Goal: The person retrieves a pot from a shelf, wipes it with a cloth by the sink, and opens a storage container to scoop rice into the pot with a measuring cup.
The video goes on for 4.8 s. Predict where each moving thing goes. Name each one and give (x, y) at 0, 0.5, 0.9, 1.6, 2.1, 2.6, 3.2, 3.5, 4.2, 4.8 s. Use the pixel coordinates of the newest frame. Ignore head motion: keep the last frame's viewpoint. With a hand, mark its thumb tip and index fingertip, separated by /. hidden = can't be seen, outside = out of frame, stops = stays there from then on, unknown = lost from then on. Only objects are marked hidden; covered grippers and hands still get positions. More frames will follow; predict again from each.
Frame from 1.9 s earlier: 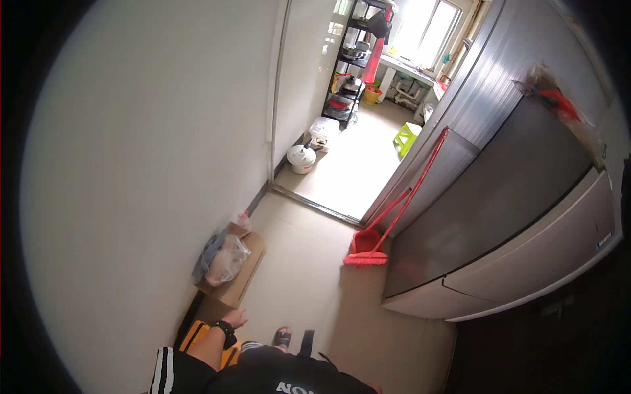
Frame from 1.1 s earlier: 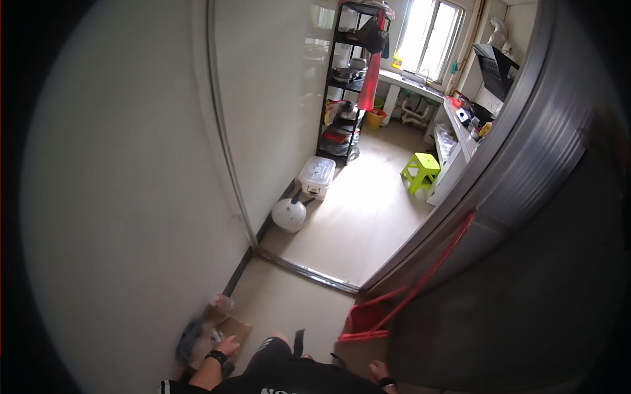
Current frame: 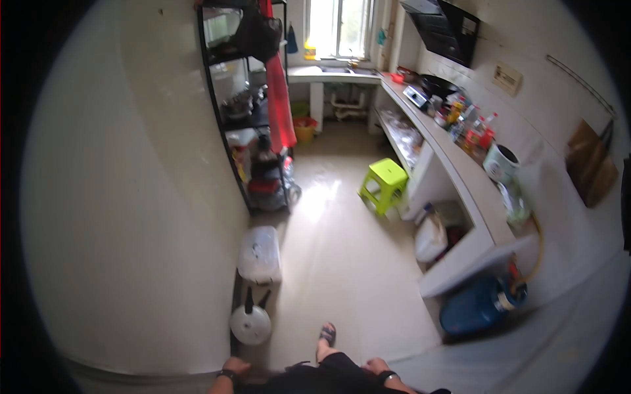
silver metal rice cooker pot: (259, 77) (259, 77) (259, 77) (259, 77) (259, 77) (259, 77) (259, 77) (263, 78) (265, 74) (298, 82)
left hand: (249, 367)/(242, 368) (282, 297)/(277, 288) (295, 247)/(292, 255) (316, 145)/(313, 136) (309, 95)/(303, 90) (299, 94)/(295, 92) (288, 101)/(283, 102) (287, 101)/(282, 102) (288, 98)/(283, 100) (298, 87)/(294, 92)
right hand: (360, 366)/(365, 367) (380, 322)/(381, 316) (373, 265)/(374, 261) (377, 169)/(381, 165) (354, 114)/(352, 116) (322, 84)/(319, 87) (275, 81)/(273, 83) (270, 80)/(270, 82) (271, 75)/(271, 76) (311, 83)/(307, 85)

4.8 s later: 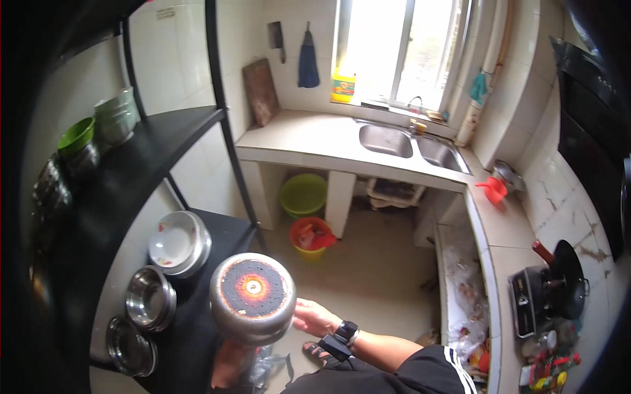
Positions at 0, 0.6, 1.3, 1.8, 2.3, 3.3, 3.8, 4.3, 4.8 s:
silver metal rice cooker pot: (252, 298) (349, 254) (381, 142) (387, 115) (386, 114) (392, 99) (393, 102) (385, 99) (392, 106)
teal cleaning cloth: (479, 88) (479, 88) (479, 88) (479, 88) (476, 87) (390, 106) (400, 116) (398, 120) (404, 123)
left hand: (243, 342)/(240, 336) (318, 261)/(325, 256) (357, 142)/(358, 144) (370, 114)/(372, 116) (375, 113)/(373, 115) (385, 111)/(387, 115) (382, 116)/(387, 121) (373, 109)/(376, 111) (379, 114)/(383, 119)
right hand: (291, 307)/(282, 305) (408, 257)/(402, 257) (475, 135)/(476, 137) (481, 104)/(487, 109) (477, 90)/(481, 95) (392, 122)/(386, 113) (390, 110)/(386, 114) (402, 123)/(398, 120) (402, 124)/(398, 123)

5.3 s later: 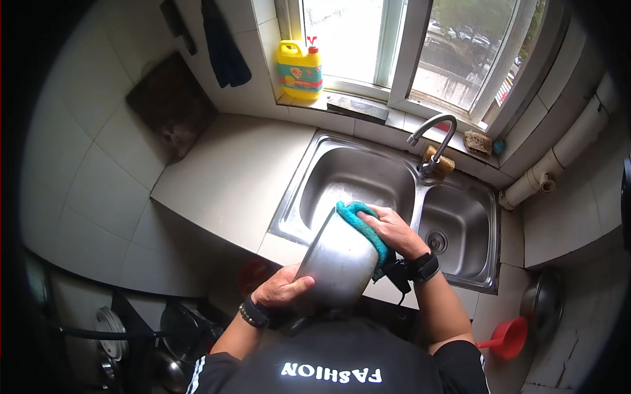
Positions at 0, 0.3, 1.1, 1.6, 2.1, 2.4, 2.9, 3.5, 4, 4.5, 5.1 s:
silver metal rice cooker pot: (337, 262) (324, 230) (292, 221) (294, 222) (295, 217) (301, 218) (286, 226) (290, 221) (288, 230) (291, 230) (265, 228)
teal cleaning cloth: (365, 227) (373, 276) (569, 187) (589, 121) (589, 122) (585, 120) (581, 123) (580, 129) (580, 129) (588, 119) (580, 121)
left hand: (312, 280)/(326, 272) (280, 250)/(307, 238) (278, 244)/(286, 233) (281, 244)/(287, 233) (283, 239)/(288, 229) (292, 239)/(301, 234) (280, 246)/(289, 242) (280, 241)/(287, 237) (276, 248)/(280, 242) (277, 248)/(283, 242) (277, 253)/(279, 238)
right hand: (360, 214)/(352, 214) (356, 246)/(347, 247) (575, 180)/(581, 165) (600, 117)/(603, 105) (600, 131)/(604, 114) (598, 126)/(600, 109) (592, 107)/(594, 106) (593, 96)/(591, 99) (590, 116)/(589, 117) (587, 122)/(590, 114) (581, 120)/(588, 107)

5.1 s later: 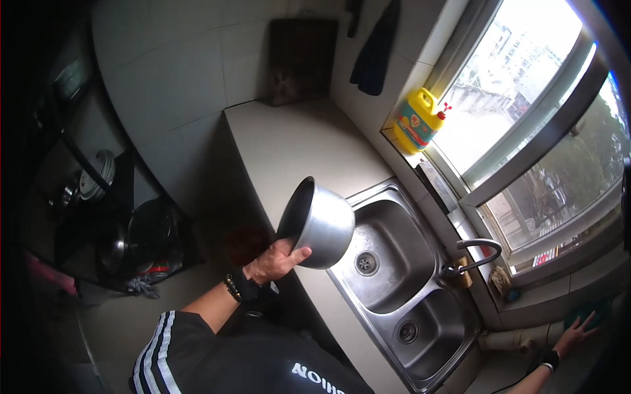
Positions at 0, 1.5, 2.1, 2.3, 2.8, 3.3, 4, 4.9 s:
silver metal rice cooker pot: (317, 224) (308, 263) (325, 263) (336, 260) (358, 250) (339, 240) (343, 248) (350, 253)
teal cleaning cloth: (586, 315) (419, 332) (408, 327) (416, 331) (478, 361) hidden hidden hidden
left hand: (310, 250)/(318, 239) (293, 294)/(293, 286) (312, 291)/(309, 280) (322, 288)/(318, 276) (341, 273)/(341, 268) (313, 261)/(321, 256) (330, 272)/(323, 262) (332, 273)/(330, 265)
right hand: (587, 315)/(599, 308) (429, 336)/(438, 326) (421, 328)/(422, 317) (436, 323)/(436, 322) (489, 359)/(491, 355) unknown

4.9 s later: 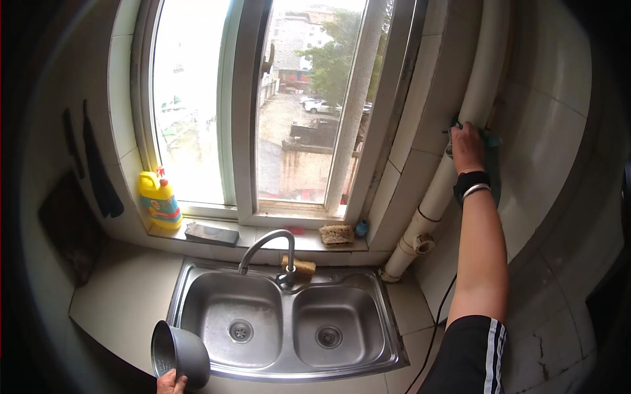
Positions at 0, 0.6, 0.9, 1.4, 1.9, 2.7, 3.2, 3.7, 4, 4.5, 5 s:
silver metal rice cooker pot: (180, 356) (175, 365) (170, 367) (168, 369) (167, 372) (152, 377) outside outside outside outside outside
teal cleaning cloth: (489, 158) (443, 187) (435, 187) (444, 182) (441, 171) stops
chrome faucet handle: (285, 281) (285, 281) (285, 281) (285, 281) (285, 281) (285, 281) (285, 281) (284, 280) (280, 278) (267, 283) (267, 283)
left hand: (183, 380)/(182, 374) (181, 386)/(175, 382) (177, 386)/(171, 381) (173, 390)/(168, 383) (172, 391)/(167, 385) outside outside unknown
right hand: (458, 134)/(458, 132) (459, 139)/(459, 134) (463, 145)/(462, 132) (447, 160)/(457, 140) (442, 161)/(457, 139) (219, 362)/(223, 327) (199, 337)/(203, 343) (276, 278)/(282, 281) (271, 273)/(276, 275) (239, 288)/(241, 291) (244, 282)/(244, 287)

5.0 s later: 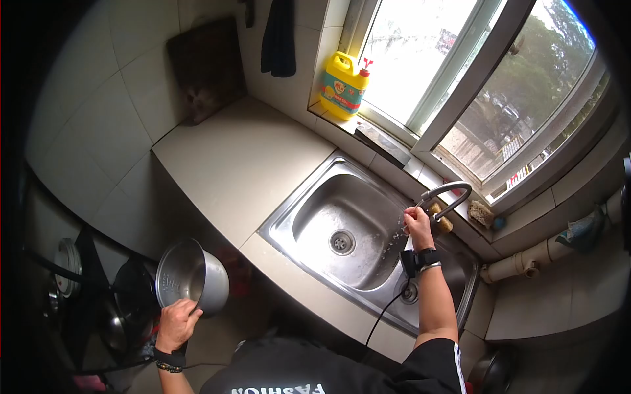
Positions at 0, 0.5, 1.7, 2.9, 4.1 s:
silver metal rice cooker pot: (192, 279) (191, 278) hidden outside hidden
right hand: (408, 207)/(404, 212) (422, 226)/(421, 207) unknown

